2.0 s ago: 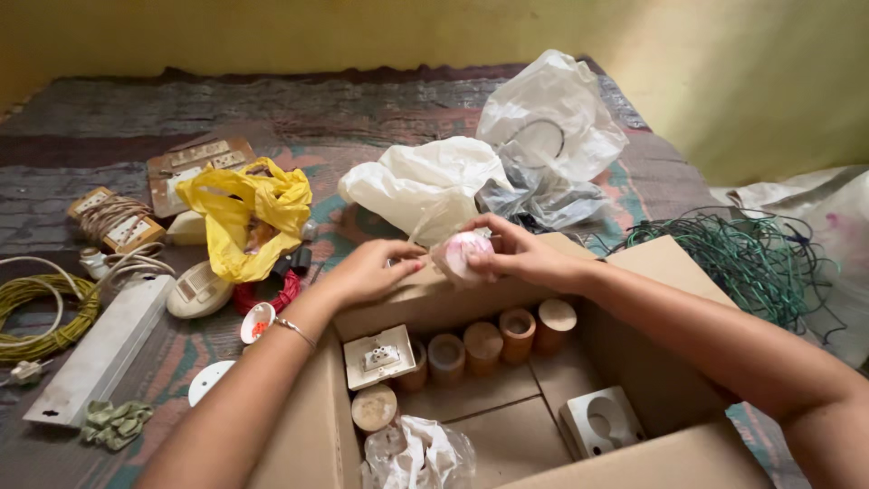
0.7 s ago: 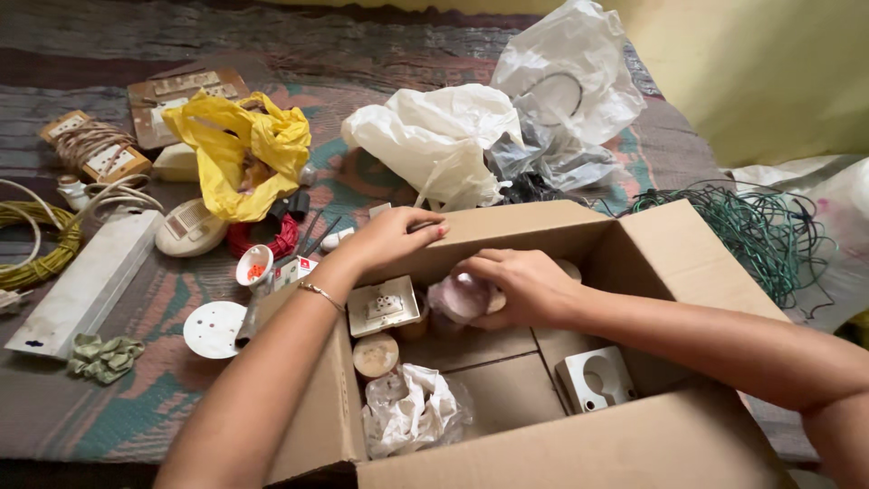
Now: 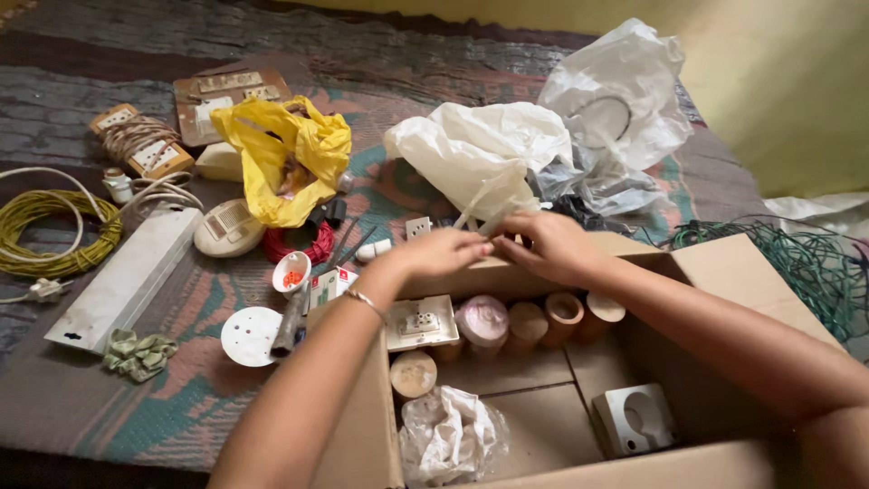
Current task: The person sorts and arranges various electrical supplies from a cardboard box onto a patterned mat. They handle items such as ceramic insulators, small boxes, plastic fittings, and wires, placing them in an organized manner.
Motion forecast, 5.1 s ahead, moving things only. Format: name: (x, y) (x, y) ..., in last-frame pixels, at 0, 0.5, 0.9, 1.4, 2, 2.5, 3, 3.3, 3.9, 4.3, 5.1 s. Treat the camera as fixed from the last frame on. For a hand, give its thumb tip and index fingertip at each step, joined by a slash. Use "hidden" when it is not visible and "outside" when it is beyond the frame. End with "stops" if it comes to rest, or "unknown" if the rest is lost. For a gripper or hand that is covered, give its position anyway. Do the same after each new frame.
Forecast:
red wire coil: (299, 242) (323, 231) (331, 222) (429, 176) (435, 200) stops
black plastic fitting: (326, 215) (326, 215) hidden hidden hidden (344, 182) (519, 256) (579, 272) (540, 295) (549, 307) (549, 307)
small clear screw container: (344, 182) (344, 182) (344, 182) (344, 182) (344, 182) (344, 182) (344, 182) (344, 182) (344, 182) (344, 182) (373, 160)
large cardboard box: (543, 367) (538, 359) (538, 369) (539, 371) (539, 371) (539, 371) (539, 371) (539, 371) (539, 371) (539, 371) (548, 335)
left hand: (408, 161)/(402, 131) (308, 181)/(304, 166) (311, 162)/(308, 146) (375, 96)/(366, 66) (342, 161)/(337, 149) (356, 163)/(345, 151) (457, 131)/(458, 105) (451, 169)/(452, 148) (416, 155)/(421, 131) (405, 135)/(404, 112) (354, 159)/(351, 143)
right hand: (562, 143)/(558, 115) (553, 143)/(568, 115) (563, 152)/(557, 122) (548, 132)/(571, 112) (561, 149)/(554, 113) (556, 138)/(556, 106) (586, 161)/(616, 126) (605, 194)/(655, 173) (607, 187)/(645, 157) (599, 138)/(602, 107) (593, 138)/(608, 102)

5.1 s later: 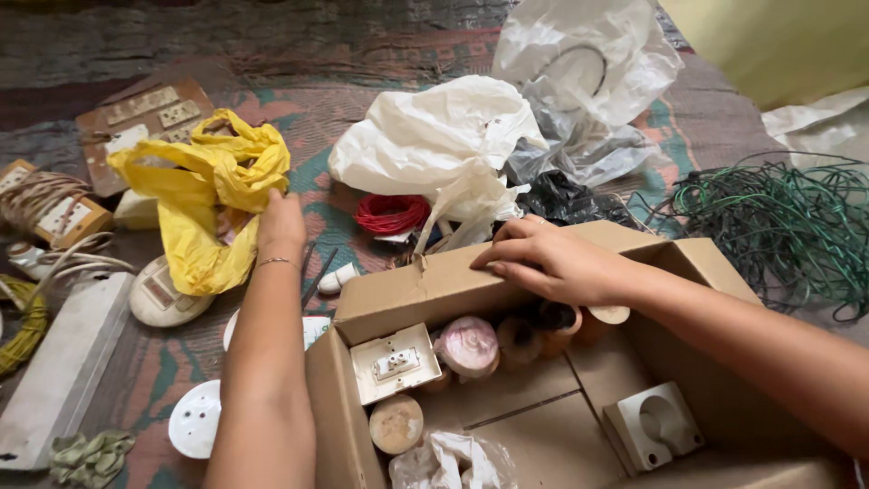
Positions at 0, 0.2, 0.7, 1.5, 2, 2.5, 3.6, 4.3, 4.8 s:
small clear screw container: (310, 187) (315, 179) (509, 307) (529, 270) (538, 277) (534, 276) (534, 385) (523, 390) (503, 360)
clear round lid: hidden hidden (497, 280) (520, 246) (528, 251) (525, 250) (529, 365) (558, 346) (563, 350)
large cardboard box: (536, 374) (536, 389) (535, 415) stops
left hand: (301, 173)/(289, 159) (320, 162)/(302, 146) (514, 229)/(458, 189) (517, 217)/(516, 209) (528, 210)/(516, 218) (537, 215)/(517, 220) (573, 313)/(520, 293) (566, 337)/(516, 312) (553, 309)/(510, 283)
right hand: (556, 138)/(567, 101) (556, 138)/(572, 105) (589, 165)/(655, 149) (562, 165)/(596, 145) (578, 162)/(589, 140) (572, 161)/(595, 140) (527, 263)/(607, 244) (528, 261)/(592, 239) (536, 245)/(596, 227)

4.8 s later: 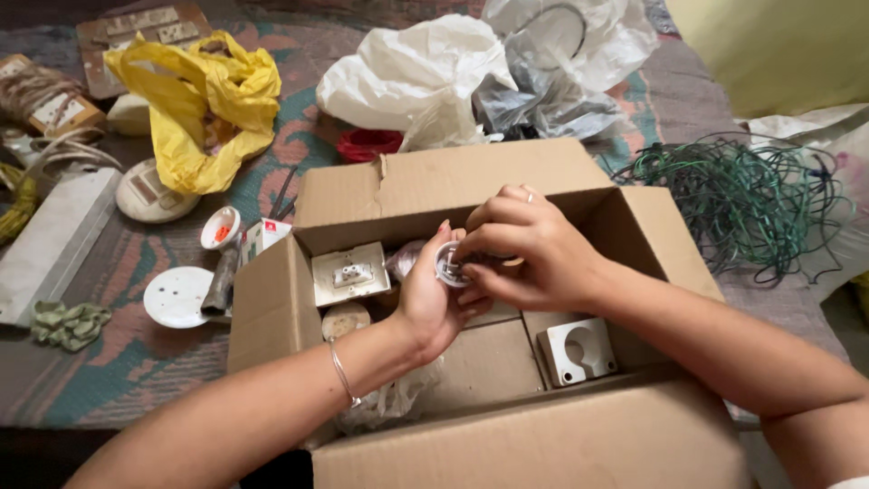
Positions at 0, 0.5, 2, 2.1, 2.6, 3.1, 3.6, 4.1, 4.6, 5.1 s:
small clear screw container: (455, 265) (459, 260) (460, 253) (459, 250) (470, 246) (475, 251) (486, 244) (492, 248) (473, 221) (322, 250)
clear round lid: (502, 243) (505, 244) (475, 227) (462, 240) (472, 240) (476, 247) (487, 234) (494, 236) (473, 216) (322, 246)
left hand: (510, 233)/(469, 194) (513, 238)/(472, 204) (504, 221)/(466, 190) (510, 224)/(469, 188) (490, 225)/(468, 194) (488, 222)/(464, 195) (497, 228)/(469, 197) (484, 228)/(465, 203) (402, 123)/(355, 103) (261, 88)/(249, 65)
right hand: (492, 153)/(535, 117) (489, 159)/(523, 110) (496, 136)/(545, 97) (483, 153)/(531, 107) (486, 163)/(519, 123) (498, 168)/(513, 126) (469, 172)/(516, 127) (477, 181)/(528, 140) (463, 162)/(510, 131) (346, 170)/(354, 153)

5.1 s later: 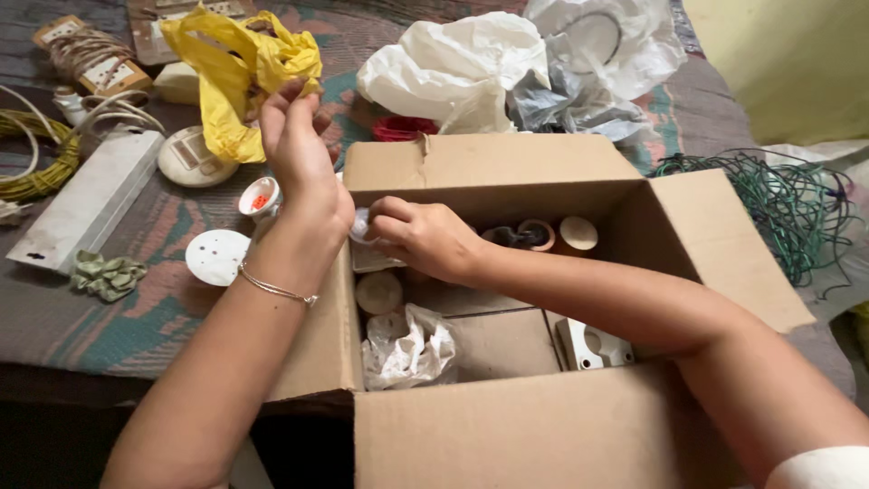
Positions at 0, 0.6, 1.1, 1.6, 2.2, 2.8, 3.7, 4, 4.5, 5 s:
red and white Havells carton: (306, 210) (306, 210) (306, 210) (320, 206) (306, 120) (511, 148) (501, 170) (499, 172) (489, 175) (540, 184)
left hand: (317, 73)/(316, 48) (330, 104)/(321, 79) (393, 131)/(366, 103) (303, 101)/(271, 80) (301, 60)/(271, 25) (455, 27)/outside (485, 82)/(489, 49) (487, 95)/(500, 57) (504, 97)/(471, 56) (565, 32)/outside
right hand: (396, 151)/(416, 128) (528, 92)/(524, 60) (556, 84)/(520, 54) (552, 88)/(527, 54) (574, 80)/(570, 40) (611, 42)/outside (609, 43)/outside (606, 43)/outside (574, 65)/(598, 26) (473, 133)/(542, 84)

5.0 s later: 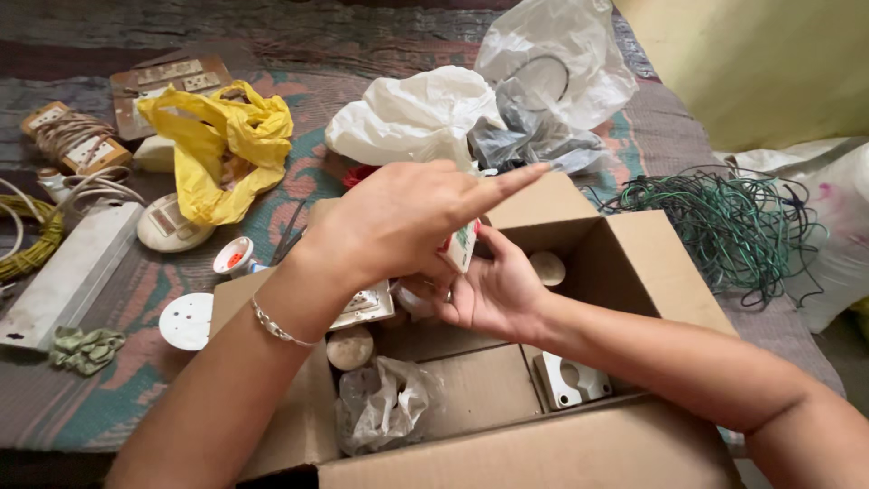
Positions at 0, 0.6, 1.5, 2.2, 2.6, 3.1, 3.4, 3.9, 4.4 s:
red and white Havells carton: (459, 246) (452, 209) (448, 183) (461, 339) stops
green cylindrical capacitor: hidden hidden (454, 343) (522, 206) (471, 250) (451, 240) (441, 229) (430, 214) (434, 219)
green cylindrical capacitor: hidden hidden (508, 365) (567, 250) (502, 221) (489, 235) (479, 230) (475, 209) (458, 196)
green cylindrical capacitor: hidden hidden (508, 337) (580, 223) (485, 210) (505, 186) (525, 187) (518, 206) (503, 214)
left hand: (474, 97)/(425, 40) (479, 111)/(448, 15) (399, 142)/(382, 117) (480, 193)/(407, 164) (515, 193)/(462, 163) (507, 189)/(447, 149) (443, 153)/(416, 134) (479, 169)/(429, 130) (468, 171)/(424, 144)
right hand: (418, 187)/(464, 143) (427, 216)/(486, 179) (421, 266)/(460, 227) (512, 148)/(533, 119) (501, 138)/(510, 118) (501, 123)/(520, 98) (525, 124)/(545, 98) (531, 127)/(537, 99) (481, 163)/(501, 141)

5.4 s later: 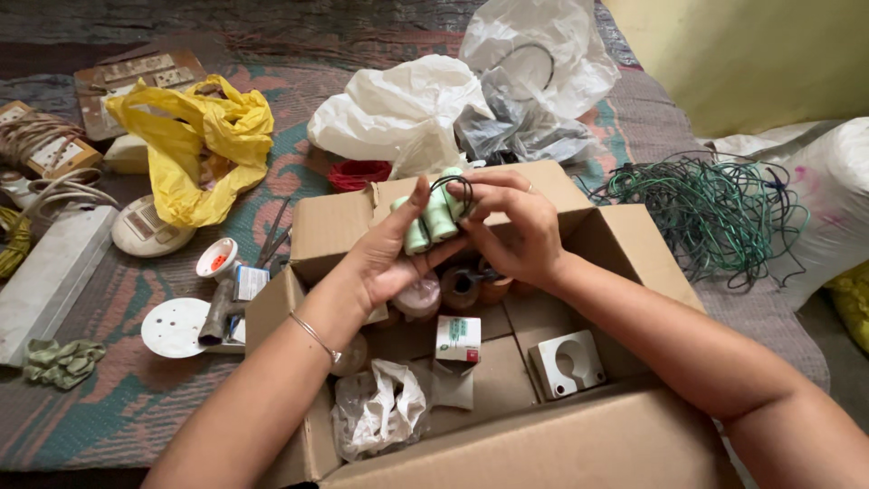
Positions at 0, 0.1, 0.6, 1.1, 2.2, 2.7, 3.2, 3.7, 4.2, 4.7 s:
red and white Havells carton: (458, 341) (458, 341) (448, 338) (426, 255) (425, 201) (406, 170) (432, 163) (416, 168) (414, 176) (410, 208)
green cylindrical capacitor: (410, 225) (404, 222) (369, 202) (346, 189) (327, 178) (399, 216) (414, 247) (389, 217) (391, 211) (345, 203)
green cylindrical capacitor: (436, 213) (428, 208) (388, 180) (361, 168) (349, 156) (424, 190) (444, 219) (416, 189) (416, 184) (366, 173)
green cylindrical capacitor: (456, 193) (447, 187) (404, 155) (376, 143) (370, 129) (452, 162) (471, 190) (441, 158) (462, 169) (447, 194)
left hand: (455, 152)/(420, 125) (468, 161)/(422, 127) (396, 141)/(385, 113) (368, 132)/(350, 103) (340, 108)/(339, 79) (484, 188)/(413, 141) (503, 181)/(444, 141) (463, 156)/(409, 121) (461, 156)/(407, 130) (391, 133)/(376, 110)
right hand: (470, 146)/(496, 118) (483, 138)/(499, 113) (422, 287)/(469, 252) (439, 135)/(490, 86) (446, 126)/(466, 96) (435, 178)/(493, 140) (434, 179)/(486, 145) (482, 130)/(514, 102) (489, 130)/(511, 107) (478, 120)/(488, 89)

